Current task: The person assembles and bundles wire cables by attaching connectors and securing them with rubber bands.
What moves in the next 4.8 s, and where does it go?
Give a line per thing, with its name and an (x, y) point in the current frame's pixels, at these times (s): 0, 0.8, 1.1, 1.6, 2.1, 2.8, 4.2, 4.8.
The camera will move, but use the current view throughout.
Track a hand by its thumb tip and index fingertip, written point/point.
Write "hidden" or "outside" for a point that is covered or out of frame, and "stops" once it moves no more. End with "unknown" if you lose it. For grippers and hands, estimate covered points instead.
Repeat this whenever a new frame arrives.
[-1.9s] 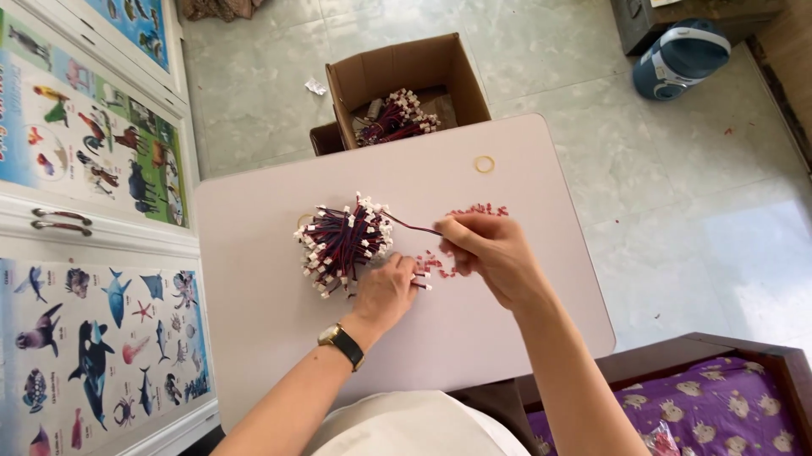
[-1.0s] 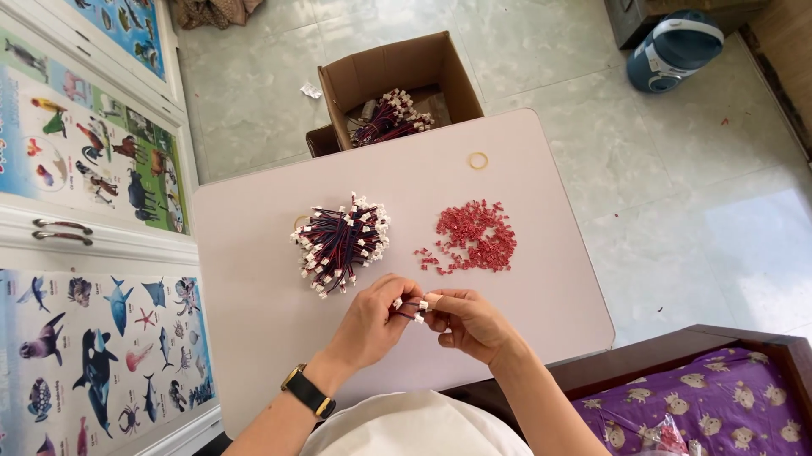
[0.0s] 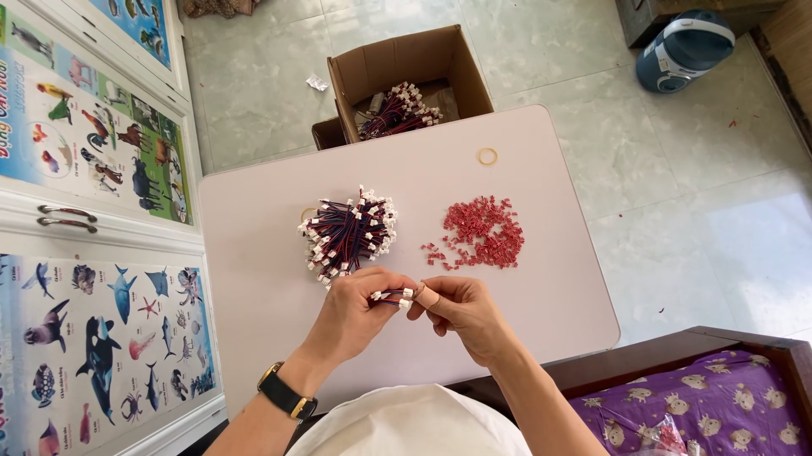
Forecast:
small bunch of wires with white connectors: (390, 296) (387, 299) (388, 299) (382, 287) (357, 312) (422, 248) (391, 301) (389, 303)
left hand: (400, 298)/(411, 285) (398, 296)/(408, 283) (398, 296)/(413, 281) (403, 293)/(414, 283) (367, 301)/(372, 310) (418, 253)/(414, 251) (410, 296)/(415, 288) (408, 300)/(412, 293)
right hand: (420, 287)/(408, 296) (423, 286)/(414, 295) (422, 283)/(411, 294) (426, 283)/(414, 295) (393, 243)/(390, 239) (438, 304)/(440, 306) (426, 291)/(419, 295) (416, 295)/(408, 308)

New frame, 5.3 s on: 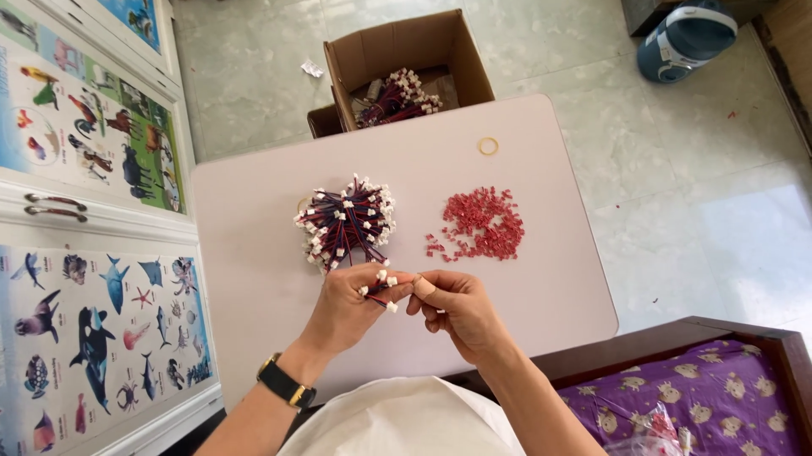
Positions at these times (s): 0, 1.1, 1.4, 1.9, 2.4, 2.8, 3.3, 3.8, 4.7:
small bunch of wires with white connectors: (378, 290) (340, 256) (432, 241) (432, 244) (413, 242) (422, 244) (393, 280) (381, 298) (347, 300)
red and blue connector wire: hidden (370, 284) (403, 313) (417, 292) (415, 286) (417, 283) (418, 285) (407, 296) (357, 344)
left hand: (406, 291)/(413, 282) (364, 262)/(362, 259) (429, 251)/(421, 247) (430, 253)/(424, 244) (414, 248)/(408, 243) (415, 252)/(411, 247) (412, 285)/(412, 278) (398, 299)/(407, 287) (359, 294)/(366, 310)
right hand: (420, 281)/(410, 294) (390, 277)/(388, 272) (437, 302)/(429, 300) (441, 276)/(434, 282) (439, 272)/(431, 278) (437, 268)/(429, 277) (426, 280)/(417, 286) (414, 289)/(408, 295) (354, 210)/(355, 203)

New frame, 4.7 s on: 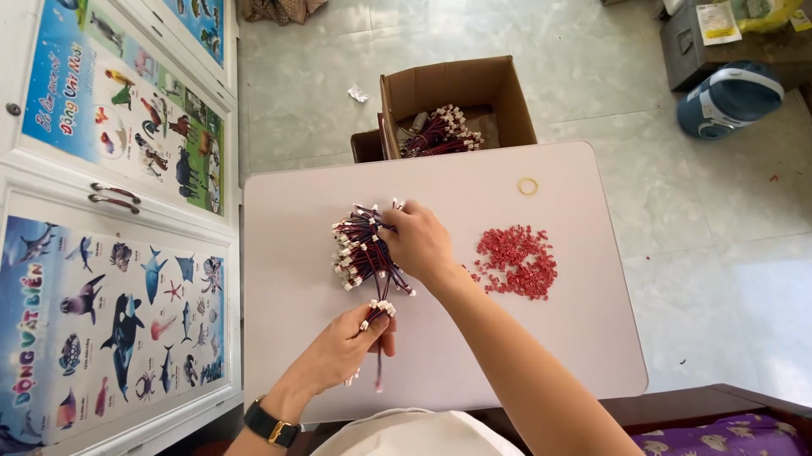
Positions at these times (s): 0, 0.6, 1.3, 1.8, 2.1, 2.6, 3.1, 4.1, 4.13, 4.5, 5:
small bunch of wires with white connectors: (373, 320) (425, 268) (437, 260) (442, 269) (437, 282) (417, 289) (418, 303) (371, 316) (369, 316) (421, 267) (466, 269)
red and blue connector wire: hidden (472, 305) (430, 323) (448, 298) (457, 291) (443, 299) (439, 309) hidden hidden hidden hidden
red and blue connector wire: hidden hidden hidden hidden hidden hidden hidden hidden hidden (452, 262) (458, 326)
left hand: (386, 316)/(390, 332) (430, 277)/(424, 273) (439, 269)/(432, 268) (451, 279)/(445, 275) (455, 295)/(452, 288) (437, 302)/(439, 294) (429, 307)/(437, 294) (383, 312)/(386, 328) (382, 311)/(384, 326) (431, 280)/(424, 274) (459, 277)/(455, 269)
right hand: (386, 232)/(387, 224) (476, 270)/(465, 265) (463, 303)/(458, 312) (462, 288)/(454, 293) (463, 291)/(459, 296) (456, 294)/(455, 286) (445, 293)/(436, 305) (369, 230)/(368, 219) (368, 229)/(368, 221) (482, 262)/(482, 261) (488, 308)/(478, 317)

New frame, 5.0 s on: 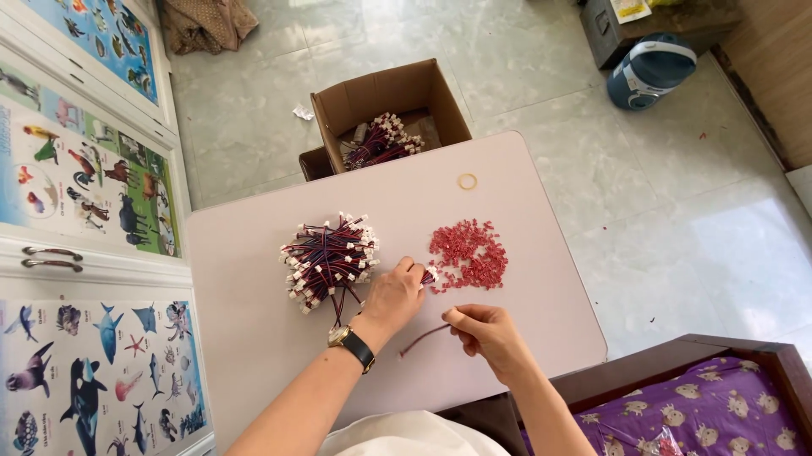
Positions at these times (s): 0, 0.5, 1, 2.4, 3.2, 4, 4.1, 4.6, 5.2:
small bunch of wires with white connectors: (428, 276) (399, 299) (390, 307) (321, 310) (421, 263) (399, 287) (404, 286) (390, 294) (383, 297)
red and blue connector wire: (425, 334) (418, 312) (411, 309) hidden hidden hidden hidden hidden hidden
red and blue connector wire: hidden hidden hidden hidden (419, 331) (424, 293) (426, 293) (417, 300) (404, 310)
left hand: (422, 285)/(417, 278) (415, 307)/(408, 309) (407, 318)/(402, 309) (342, 314)/(341, 326) (420, 274)/(410, 270) (416, 293)/(415, 285) (416, 297)/(416, 288) (413, 308)/(411, 297) (398, 317)/(397, 312)
right hand: (450, 312)/(445, 322) (428, 309)/(419, 316) (425, 309)/(420, 297) (337, 217)/(339, 218) (439, 303)/(434, 310) (433, 288)/(429, 282) (429, 291)/(425, 285) (427, 294)/(420, 307) (404, 309)/(398, 321)

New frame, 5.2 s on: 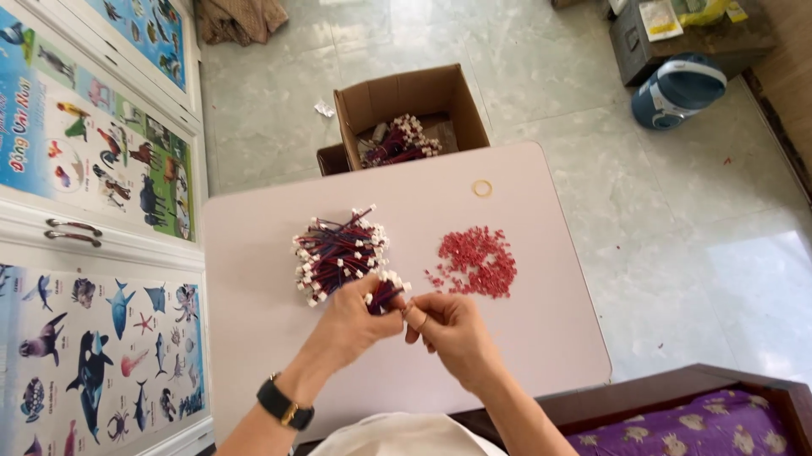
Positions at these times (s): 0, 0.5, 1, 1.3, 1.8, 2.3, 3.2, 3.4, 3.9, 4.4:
small bunch of wires with white connectors: (384, 294) (299, 327) (439, 262) (430, 269) (386, 291) (383, 303) (297, 307) (319, 284) (435, 261) (402, 299)
red and blue connector wire: (405, 308) (321, 369) hidden hidden hidden hidden hidden hidden hidden hidden
red and blue connector wire: hidden hidden (414, 330) (419, 316) (411, 298) (406, 306) hidden hidden hidden hidden
red and blue connector wire: hidden hidden hidden hidden hidden hidden hidden (374, 285) (411, 331) (415, 325)
left hand: (398, 315)/(397, 309) (313, 321)/(322, 337) (431, 273)/(425, 267) (423, 287)/(417, 278) (406, 304)/(403, 301) (402, 311)/(405, 302) (318, 296)/(322, 307) (347, 293)/(342, 291) (428, 274)/(421, 268) (413, 317)/(403, 314)
right hand: (405, 307)/(397, 319) (334, 269)/(335, 257) (430, 334)/(433, 327) (437, 309)/(428, 312) (423, 301)/(416, 300) (414, 301)/(405, 313) (361, 269)/(362, 263) (391, 297)/(393, 291) (442, 320)/(437, 322) (421, 316)/(420, 325)

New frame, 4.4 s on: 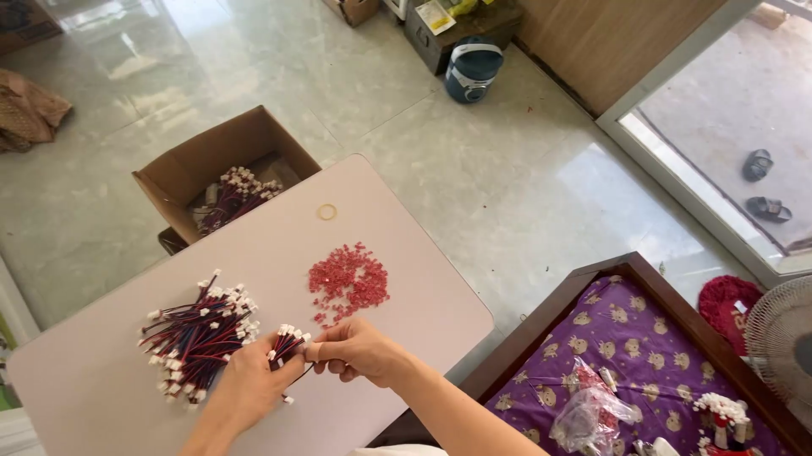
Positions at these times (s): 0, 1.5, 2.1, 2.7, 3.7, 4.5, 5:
small bunch of wires with white connectors: (285, 346) (275, 352) (242, 350) (254, 388) (329, 285) (297, 337) (290, 353)
red and blue connector wire: (306, 365) (305, 342) hidden hidden hidden hidden hidden
red and blue connector wire: hidden hidden hidden (292, 364) (318, 362) (325, 342) (319, 352)
left hand: (302, 358)/(294, 360) (299, 350)/(302, 339) (260, 349)/(263, 354) (286, 372)/(274, 398) (326, 298)/(318, 292) (319, 339)/(314, 338) (312, 355)/(309, 352)
right hand: (305, 354)/(309, 363) (309, 334)/(304, 348) (289, 347)/(290, 352) (302, 404)/(310, 405) (348, 340)/(341, 343) (329, 333)/(324, 342) (327, 344)/(326, 357)

